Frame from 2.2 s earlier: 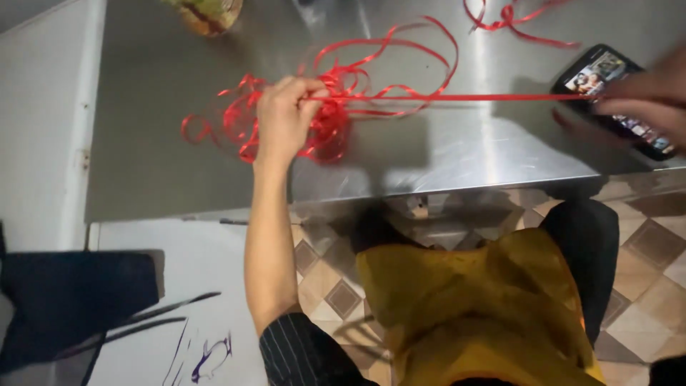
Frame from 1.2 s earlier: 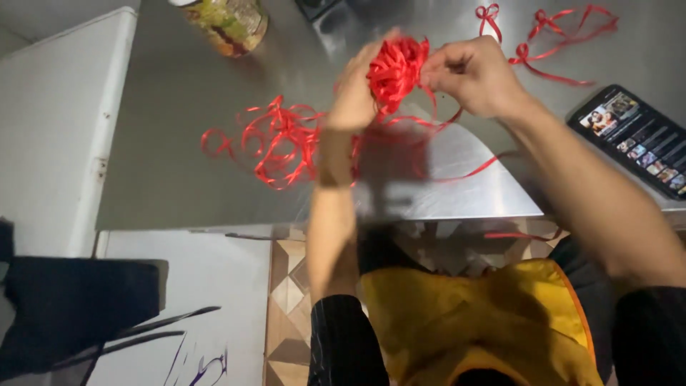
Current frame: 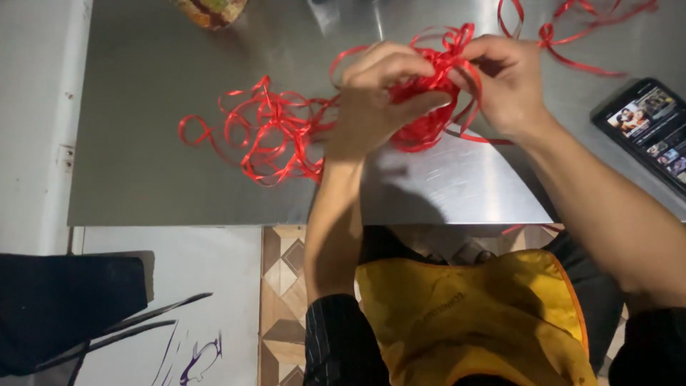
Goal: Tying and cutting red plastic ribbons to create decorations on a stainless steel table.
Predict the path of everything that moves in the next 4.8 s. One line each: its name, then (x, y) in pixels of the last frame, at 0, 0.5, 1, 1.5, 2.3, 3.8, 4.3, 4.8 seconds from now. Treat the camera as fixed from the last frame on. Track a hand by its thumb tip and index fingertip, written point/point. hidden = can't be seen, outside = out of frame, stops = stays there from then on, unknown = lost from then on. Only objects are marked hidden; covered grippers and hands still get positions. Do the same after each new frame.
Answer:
tangled bundle of red ribbon: (427, 102) (436, 91) (425, 96) (409, 80) (415, 86) (420, 109) (417, 109) (415, 105)
left hand: (443, 96)/(428, 69) (433, 73)/(431, 58) (417, 73)/(412, 71) (380, 41)/(387, 37) (418, 50)/(416, 38) (425, 60)/(441, 50) (429, 59)/(436, 53) (427, 47)/(440, 38)
right hand: (455, 67)/(453, 64) (457, 79)/(473, 30) (446, 99)/(457, 33) (445, 100)/(439, 84) (492, 110)/(488, 70) (501, 77)/(492, 73) unknown

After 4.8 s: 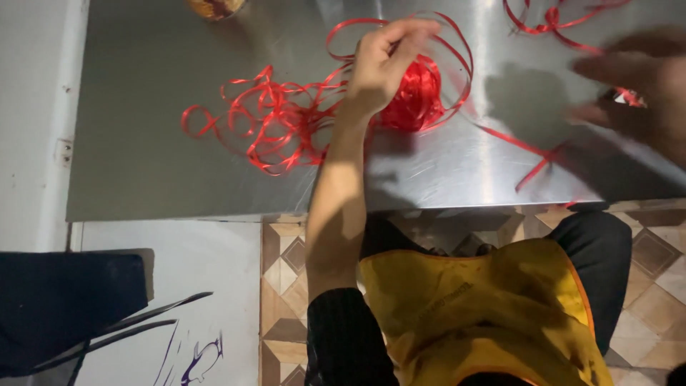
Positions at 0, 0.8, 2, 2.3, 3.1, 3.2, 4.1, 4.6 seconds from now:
tangled bundle of red ribbon: (413, 94) (436, 97) (258, 58) (248, 90) (301, 98) stops
small red ribbon bow: hidden hidden hidden hidden hidden hidden (541, 254) (533, 222)
left hand: (424, 37)/(436, 28) (432, 95)/(444, 51) (213, 62)/(207, 44) (195, 76)/(188, 60) (321, 126)/(309, 111) (425, 181)/(415, 131) (512, 277)/(516, 253) (516, 231)/(517, 217)
right hand: (579, 114)/(578, 65) (472, 63)/(478, 52) unknown

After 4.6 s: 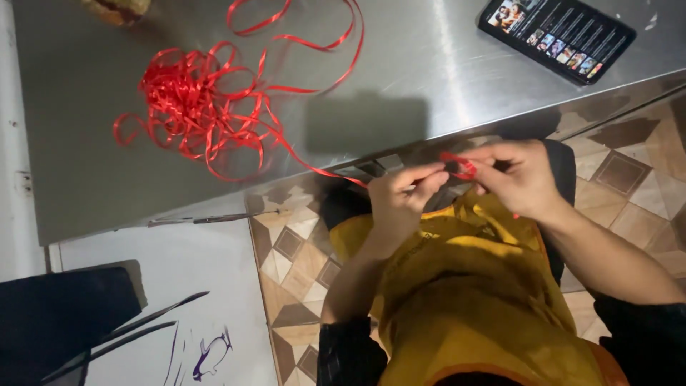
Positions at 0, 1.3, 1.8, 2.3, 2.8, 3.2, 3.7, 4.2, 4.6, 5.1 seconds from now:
small red ribbon bow: (461, 166) (449, 173) (432, 187) (449, 182) (445, 174) (444, 178) (446, 175) (438, 181) (434, 178) (424, 169)
left hand: (443, 178)/(442, 165) (441, 188)/(437, 184) (420, 195)/(416, 191) (418, 203)/(421, 198) (438, 185)/(440, 180) (439, 190)/(444, 185) (444, 190)/(447, 185) (435, 190)/(441, 183) (442, 186)/(443, 178) (418, 172)/(421, 170)
right hand: (469, 164)/(461, 159) (464, 172)/(458, 153) (454, 192)/(464, 151) (473, 170)/(473, 162) (454, 185)/(460, 173) (455, 193)/(472, 172) (460, 194)/(468, 170) (460, 191)/(449, 177) (458, 182)/(445, 168) (454, 199)/(448, 187)

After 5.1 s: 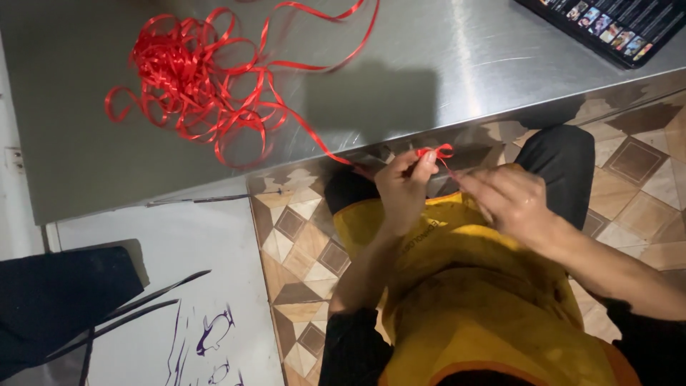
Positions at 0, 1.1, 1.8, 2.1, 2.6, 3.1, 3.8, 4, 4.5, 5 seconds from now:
small red ribbon bow: (437, 153) (446, 167) (459, 177) (450, 179) (444, 184) (453, 176) (453, 179) stops
left hand: (430, 156)/(433, 155) (442, 169)/(437, 165) (457, 187)/(455, 179) (452, 184)/(449, 178) (447, 187)/(445, 178) (439, 176)/(444, 172) (453, 183)/(454, 168) (443, 176)/(446, 166) (445, 179)/(444, 162) (437, 181)/(437, 162)
right hand: (468, 187)/(463, 174) (461, 187)/(458, 175) (467, 176)/(472, 169) (476, 183)/(467, 172) (459, 187)/(459, 178) (490, 181)/(484, 166) (463, 177)/(464, 165) (454, 186)/(461, 166) (448, 187)/(454, 169) (452, 190)/(451, 179)

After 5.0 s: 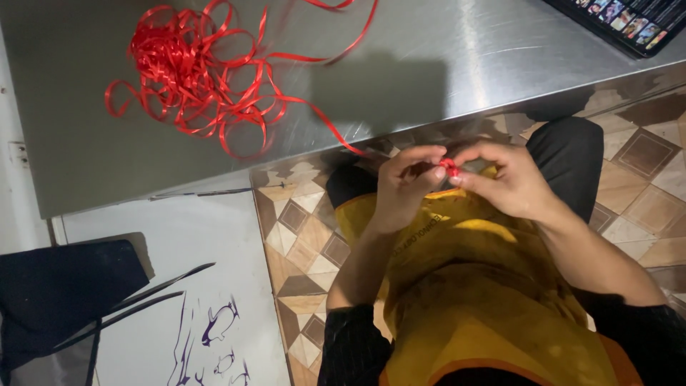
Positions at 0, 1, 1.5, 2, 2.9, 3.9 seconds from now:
small red ribbon bow: (450, 168) (446, 160) (446, 166) (449, 170) (438, 175) (438, 174)
left hand: (439, 172)/(439, 152) (429, 169)/(428, 152) (439, 177)/(441, 157) (434, 180)/(437, 148) (432, 177)/(431, 171) (427, 180)/(426, 178)
right hand: (455, 181)/(453, 170) (458, 163)/(453, 160) (457, 162)/(454, 164) (456, 168)/(456, 163) (454, 177)/(452, 171) (465, 179)/(464, 173)

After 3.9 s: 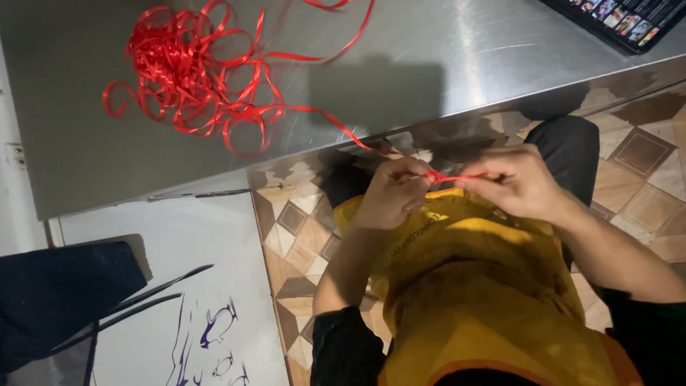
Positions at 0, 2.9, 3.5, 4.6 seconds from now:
small red ribbon bow: (437, 177) outside (451, 25) (455, 63)
left hand: (426, 182)/(426, 181) (401, 71)/(405, 74) (386, 79)/(393, 87) (391, 81)/(391, 82)

